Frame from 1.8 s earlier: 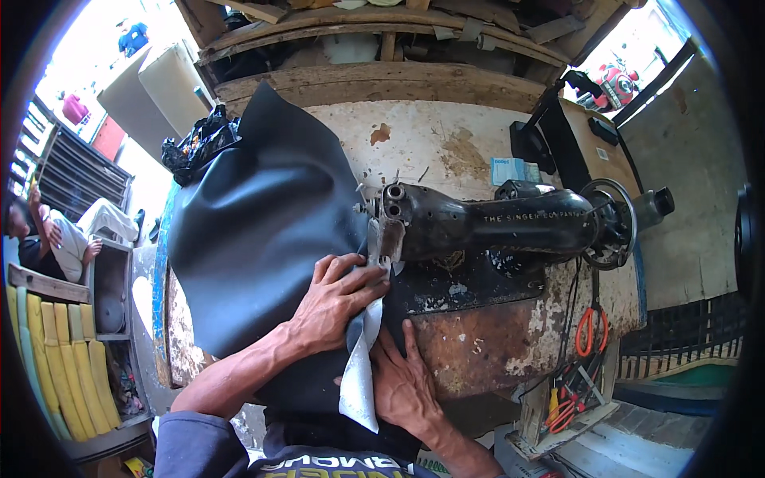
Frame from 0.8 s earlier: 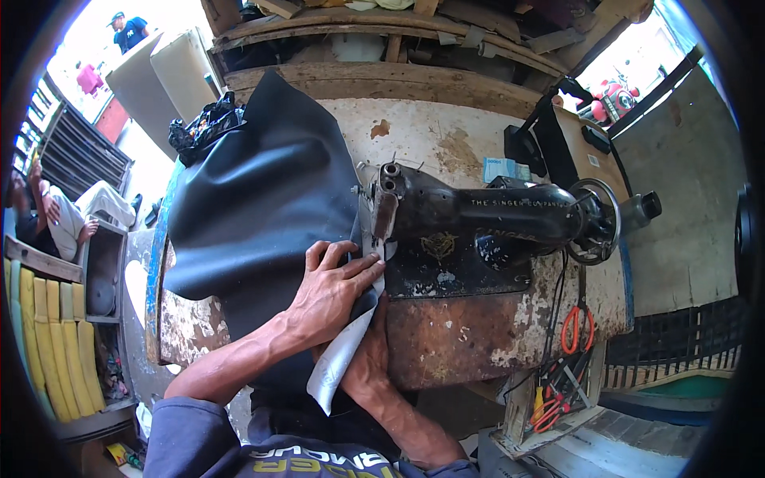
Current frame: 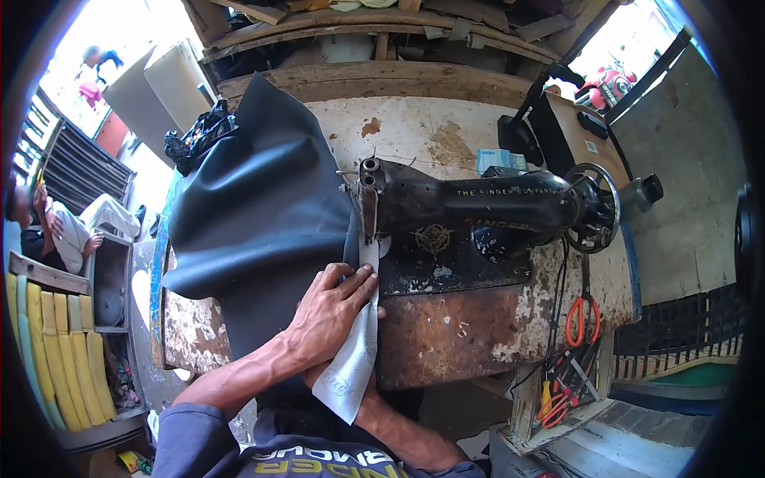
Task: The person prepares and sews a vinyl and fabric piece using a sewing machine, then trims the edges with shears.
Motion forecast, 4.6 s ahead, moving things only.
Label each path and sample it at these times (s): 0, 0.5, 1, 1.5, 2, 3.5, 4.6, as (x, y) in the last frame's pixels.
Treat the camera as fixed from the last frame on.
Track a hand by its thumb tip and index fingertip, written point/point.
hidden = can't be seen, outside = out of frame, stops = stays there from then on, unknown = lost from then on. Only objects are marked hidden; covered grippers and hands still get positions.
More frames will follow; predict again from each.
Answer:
black vinyl sheet: (265, 217) (265, 213) (263, 208) (257, 202) (257, 201) (262, 193) (267, 190)
white fabric strip: (357, 344) (354, 337) (350, 330) (348, 312) (349, 312) (349, 312) (349, 297)
left hand: (373, 315)/(374, 276) (349, 306)/(374, 268) (353, 293)/(373, 268) (327, 307)/(370, 281) (322, 317)/(370, 280) (323, 331)/(372, 285) (336, 303)/(375, 261)
right hand: (305, 354)/(309, 323) (341, 327)/(314, 309) (299, 332)/(306, 303) (294, 330)/(307, 289) (295, 338)/(311, 295) (296, 362)/(312, 311) (296, 329)/(316, 287)

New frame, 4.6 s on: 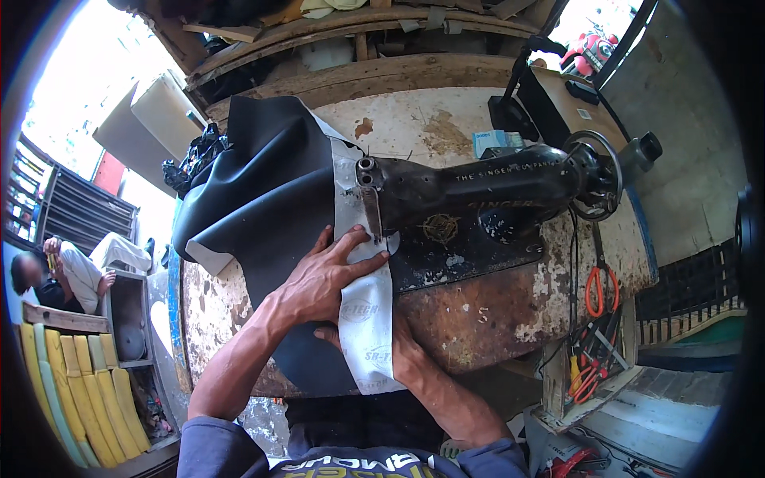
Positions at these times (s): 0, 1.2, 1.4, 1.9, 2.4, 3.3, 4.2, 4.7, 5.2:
black vinyl sheet: (270, 206) (270, 204) (268, 202) (272, 202) (269, 199) (271, 195) (267, 194) stops
left hand: (354, 307)/(386, 259) (334, 323)/(382, 273) (335, 322)/(385, 273) (341, 299)/(385, 252) (340, 324)/(387, 283) (346, 318)/(390, 277) (350, 315)/(389, 275) (354, 312)/(389, 275) (349, 302)/(386, 271)
right hand: (318, 338)/(332, 293) (336, 372)/(338, 332) (335, 369)/(338, 329) (335, 347)/(343, 308) (333, 366)/(347, 330) (335, 354)/(344, 332) (326, 357)/(338, 340) (324, 356)/(335, 334) (325, 355)/(339, 332)

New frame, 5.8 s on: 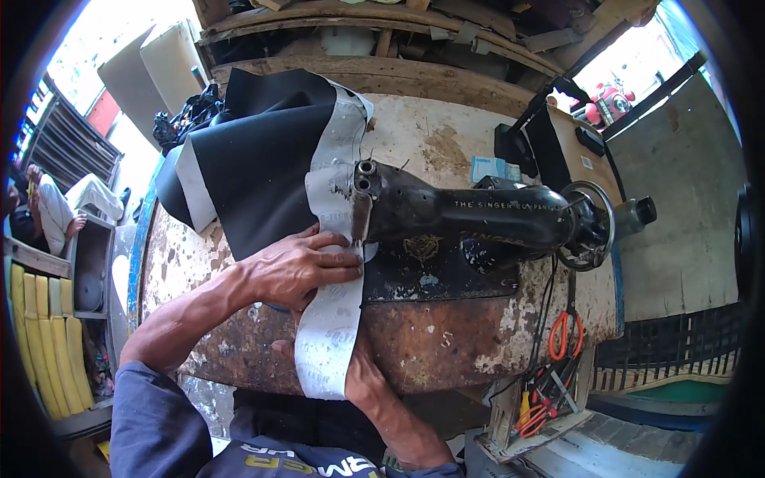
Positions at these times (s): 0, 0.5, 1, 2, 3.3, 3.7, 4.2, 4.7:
white fabric strip: (335, 294) (333, 294) (334, 290) (342, 288) (321, 283) (308, 286) (300, 287) (299, 289)
left hand: (315, 291)/(356, 273) (311, 286)/(351, 274) (312, 287)/(351, 265) (318, 279)/(357, 271) (301, 276)/(348, 265) (299, 278)/(341, 278) (305, 279)/(340, 274) (307, 278)/(343, 275)
right hand: (276, 346)/(296, 315) (275, 346)/(298, 315) (297, 340)/(305, 313) (327, 339)/(352, 319) (326, 323)/(331, 289) (308, 322)/(318, 288) (298, 318)/(312, 285) (299, 321)/(312, 287)

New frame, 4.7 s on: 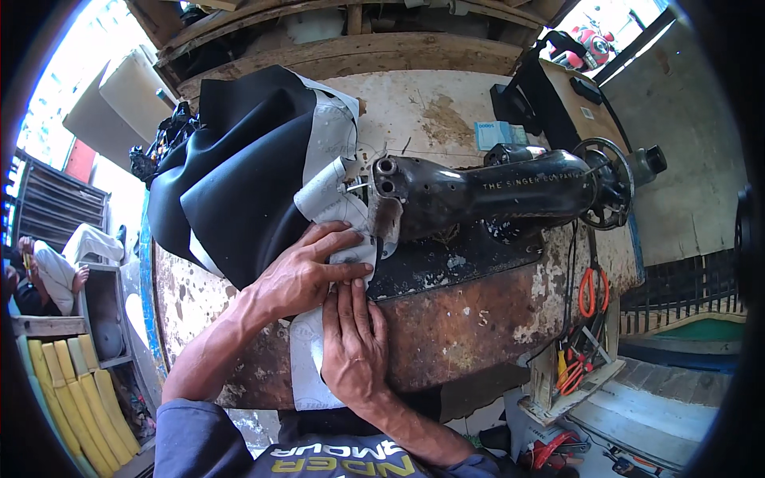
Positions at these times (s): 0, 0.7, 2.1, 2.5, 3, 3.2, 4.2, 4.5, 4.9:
black vinyl sheet: (239, 177) (235, 185) (233, 183) (232, 185) (232, 195) (235, 197) (233, 200) (234, 196) (229, 189)
white fabric strip: (323, 296) (341, 307) (340, 305) (338, 306) (362, 303) (362, 301) (360, 322) (359, 319) (358, 306)
left hand: (328, 283)/(366, 272) (344, 276)/(375, 257) (327, 285)/(368, 264) (330, 283)/(369, 262) (340, 284)/(373, 252) (342, 279)/(372, 252) (350, 299)/(374, 263) (351, 294)/(373, 257) (348, 294)/(368, 256)
right hand: (330, 329)/(336, 292) (366, 326)/(356, 292) (366, 327)/(354, 287) (369, 326)/(355, 287) (393, 313)/(369, 276) (393, 318)/(370, 277) (382, 318)/(369, 284) (380, 315)/(368, 279) (384, 309)/(372, 276)

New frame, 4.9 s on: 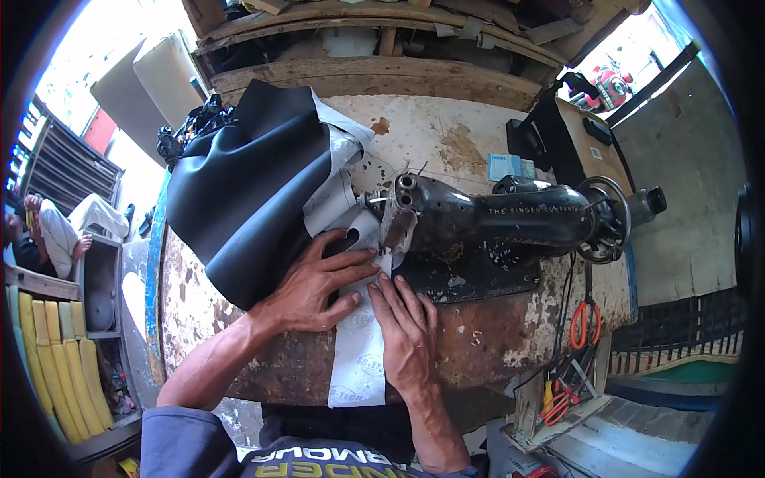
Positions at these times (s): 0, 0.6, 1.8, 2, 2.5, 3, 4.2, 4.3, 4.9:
black vinyl sheet: (251, 184) (253, 187) (248, 200) (258, 195) (253, 195) (256, 197) (243, 193) stops
white fabric strip: (359, 313) (351, 318) (369, 313) (367, 316) (357, 316) (360, 315) (344, 311) stops
left hand: (350, 300)/(374, 267) (351, 298)/(372, 269) (365, 281)/(365, 248) (363, 278)/(364, 250) (362, 285)/(374, 265) (363, 290)/(376, 268) (348, 289)/(376, 268) (348, 289)/(376, 268) (347, 289)/(372, 263)
right hand: (382, 319)/(375, 286) (376, 322)/(372, 289) (390, 302)/(381, 276) (390, 310)/(385, 280) (380, 318)/(383, 283) (384, 319)/(385, 289) (377, 316)/(380, 278) stops

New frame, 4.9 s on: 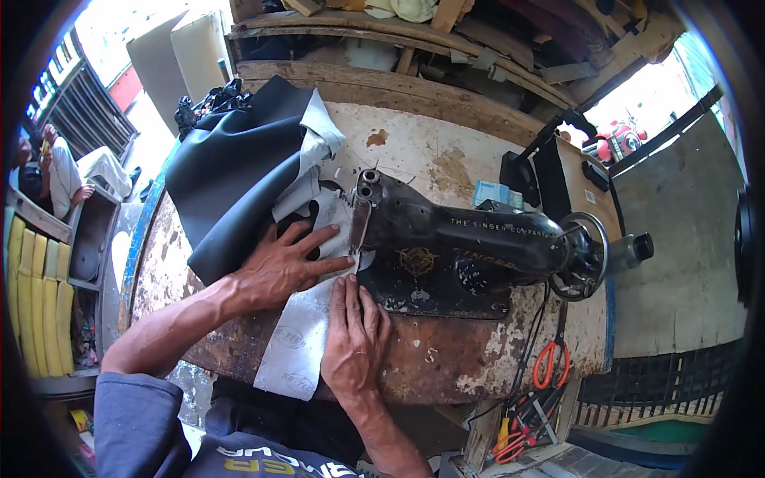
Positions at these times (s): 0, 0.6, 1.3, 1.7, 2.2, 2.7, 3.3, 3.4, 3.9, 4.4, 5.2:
black vinyl sheet: (239, 174) (229, 200) (236, 194) (232, 191) (236, 193) (233, 199) (233, 203) (233, 202) (225, 215) (220, 221) (226, 222)
white fabric strip: (306, 304) (314, 302) (305, 307) (301, 309) (313, 310) (324, 309) (307, 322) (307, 323) (326, 323) (324, 317) (312, 324)
left hand: (315, 283)/(344, 263) (314, 302)/(306, 255) (329, 258)/(311, 255) (322, 267)/(330, 251) (316, 288)/(340, 266) (318, 281)/(337, 254) (318, 283)/(338, 264) (319, 283)/(338, 263) (327, 280)/(338, 255) (316, 290)/(344, 267) (320, 293)/(347, 272)
right hand: (331, 315)/(340, 282) (342, 305)/(349, 266) (341, 308)/(347, 277) (338, 312)/(344, 282) (342, 310)/(347, 280) (349, 305)/(350, 274) (329, 317)/(335, 284) (330, 317)/(336, 286) (345, 311)/(344, 279) (348, 315)/(347, 280) (329, 336)/(328, 303)

